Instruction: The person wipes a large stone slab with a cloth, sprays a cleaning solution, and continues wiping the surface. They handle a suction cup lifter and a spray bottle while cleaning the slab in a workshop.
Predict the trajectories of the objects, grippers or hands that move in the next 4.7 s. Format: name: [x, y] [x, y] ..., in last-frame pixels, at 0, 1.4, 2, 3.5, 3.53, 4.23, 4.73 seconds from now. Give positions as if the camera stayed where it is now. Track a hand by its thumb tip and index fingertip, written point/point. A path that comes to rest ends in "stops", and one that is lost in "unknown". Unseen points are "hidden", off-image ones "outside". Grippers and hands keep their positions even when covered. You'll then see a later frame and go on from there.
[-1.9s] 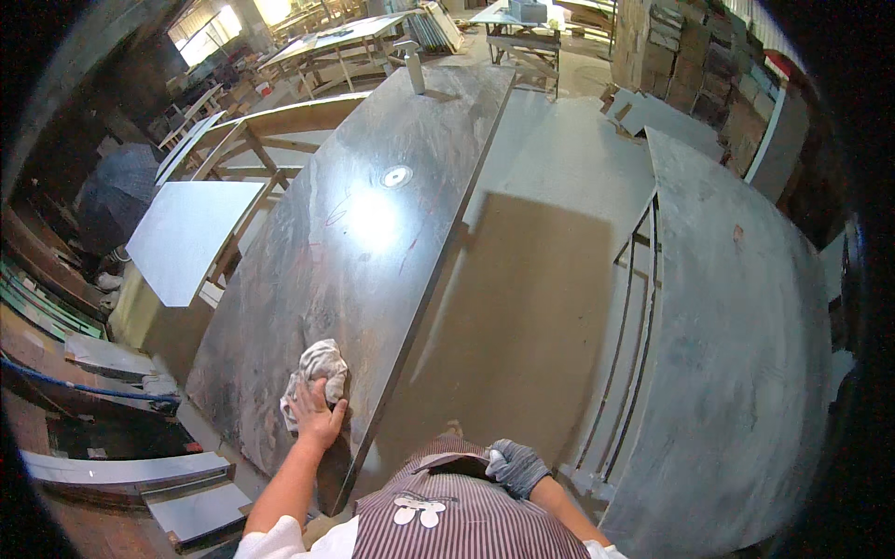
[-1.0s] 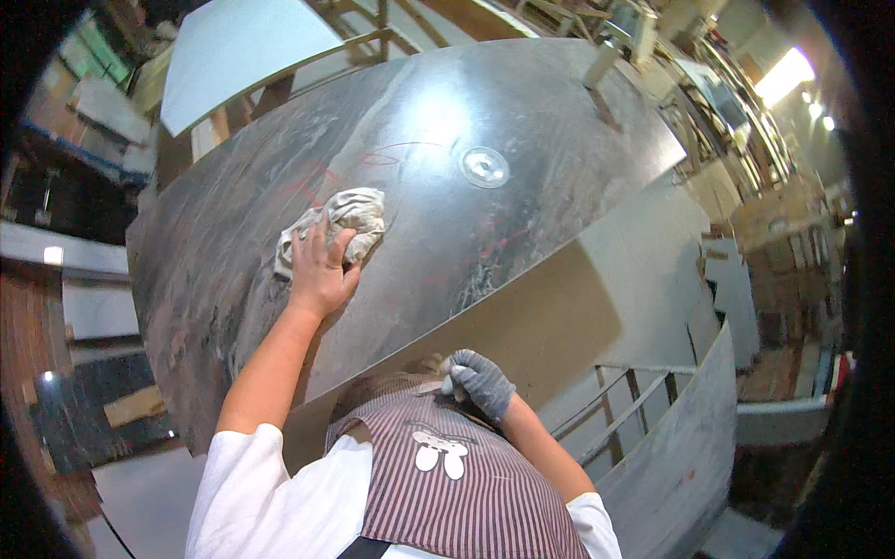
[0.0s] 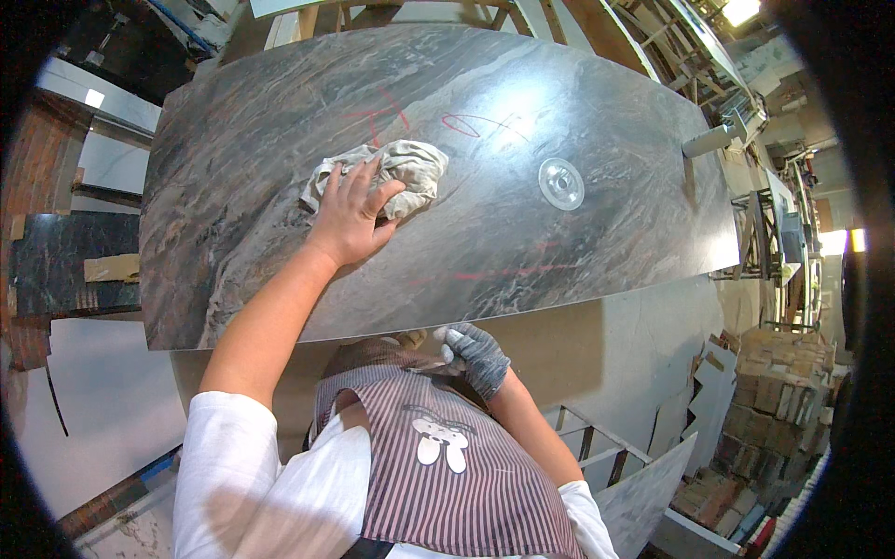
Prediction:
crumpled white cloth: [380, 179] [399, 177] [401, 180] [389, 181] [391, 182] [377, 182] [418, 169]
small metal scraper blade: [434, 366] [493, 358] [514, 352] [578, 332] [581, 332] [616, 322] [640, 319]
left hand: [392, 221]/[399, 185] [422, 204]/[413, 171] [424, 202]/[416, 172] [405, 202]/[398, 172] [405, 202]/[399, 172] [387, 207]/[384, 178] [429, 188]/[403, 173]
right hand: [450, 331]/[438, 335] [514, 313]/[506, 316] [529, 303]/[525, 307] [588, 293]/[586, 297] [590, 293]/[588, 297] [624, 288]/[622, 290] [648, 286]/[647, 287]

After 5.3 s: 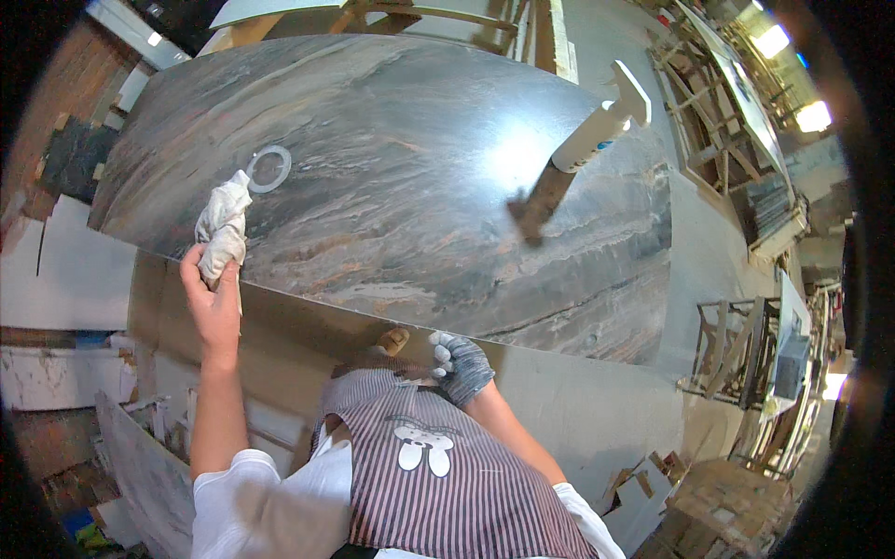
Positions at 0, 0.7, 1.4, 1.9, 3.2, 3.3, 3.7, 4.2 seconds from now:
crumpled white cloth: [222, 228] [301, 284] [366, 313] [380, 318] [350, 320] [411, 315] [607, 301] [598, 348]
small metal scraper blade: [418, 382] [477, 396] [531, 402] hidden hidden hidden hidden hidden
left hand: [229, 261]/[206, 243] [312, 326]/[283, 302] [377, 355]/[347, 333] [385, 361]/[357, 339] [359, 362]/[333, 337] [411, 361]/[390, 335] [614, 337]/[629, 300] [582, 376]/[620, 362]
right hand: [442, 335]/[435, 336] [497, 344]/[490, 347] [551, 350]/[550, 354] [587, 356]/[584, 359] [675, 387]/[676, 389] [668, 396]/[668, 399] [621, 435]/[619, 435] [627, 433]/[622, 432]

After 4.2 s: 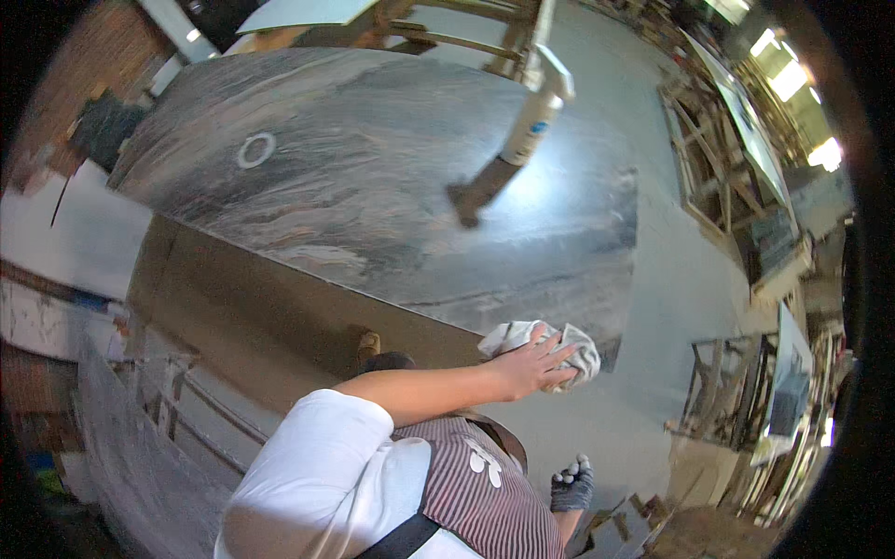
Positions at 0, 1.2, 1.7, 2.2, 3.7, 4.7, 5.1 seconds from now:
crumpled white cloth: [548, 352] [249, 338] [153, 215] [183, 211] [562, 349] [511, 234] [503, 218]
small metal scraper blade: hidden hidden hidden hidden hidden [598, 380] [588, 305]
left hand: [530, 382]/[573, 369] [236, 324]/[230, 336] [140, 194]/[143, 203] [185, 189]/[168, 193] [596, 355]/[572, 325] [543, 235]/[522, 195] [538, 232]/[524, 197]
right hand: [587, 458]/[581, 457] [458, 254]/[453, 256] [411, 236]/[409, 249] [436, 272]/[435, 275] [650, 381]/[641, 382] [612, 375]/[597, 379] [594, 310]/[585, 308]

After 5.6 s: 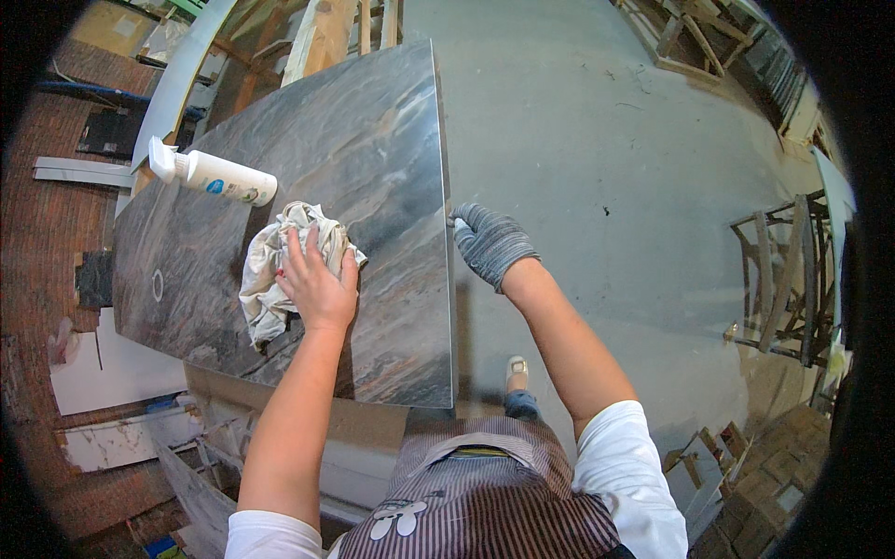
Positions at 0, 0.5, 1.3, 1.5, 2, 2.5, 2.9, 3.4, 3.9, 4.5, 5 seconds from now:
small metal scraper blade: [450, 218] [451, 213] [453, 211] [454, 211] [460, 235] [456, 272] [457, 312] [457, 367] [457, 391] [493, 381] [453, 391]
right hand: [460, 224]/[457, 220] [454, 214]/[458, 214] [454, 216]/[459, 212] [456, 215]/[461, 214] [462, 235]/[466, 232] [460, 280]/[466, 273] [465, 322]/[469, 312] [466, 377]/[472, 369] [465, 401]/[469, 392] [492, 391]/[492, 387] [455, 393]/[446, 396]

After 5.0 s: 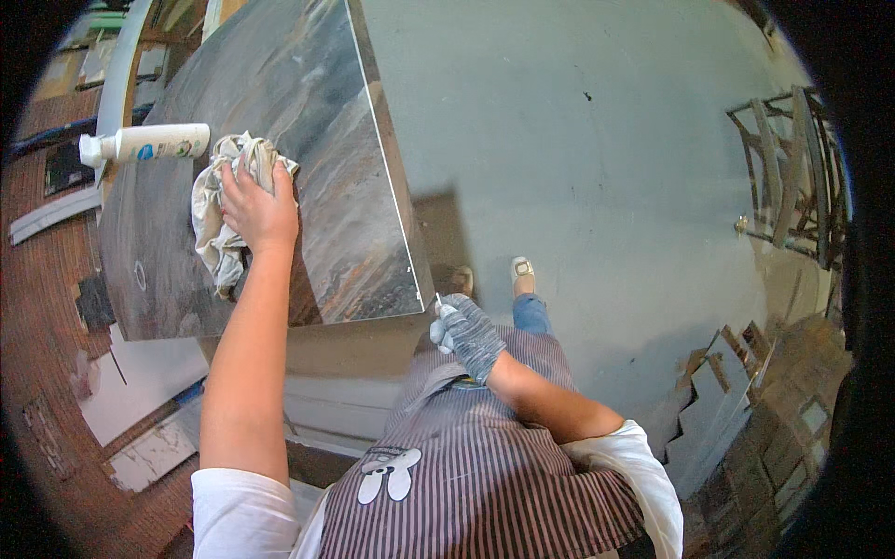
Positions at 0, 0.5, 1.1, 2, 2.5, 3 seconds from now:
right hand: [440, 301]/[432, 307] [433, 306]/[436, 306] [435, 306]/[436, 304] [436, 296]/[426, 295] [434, 290]/[423, 291] [427, 296]/[418, 297]

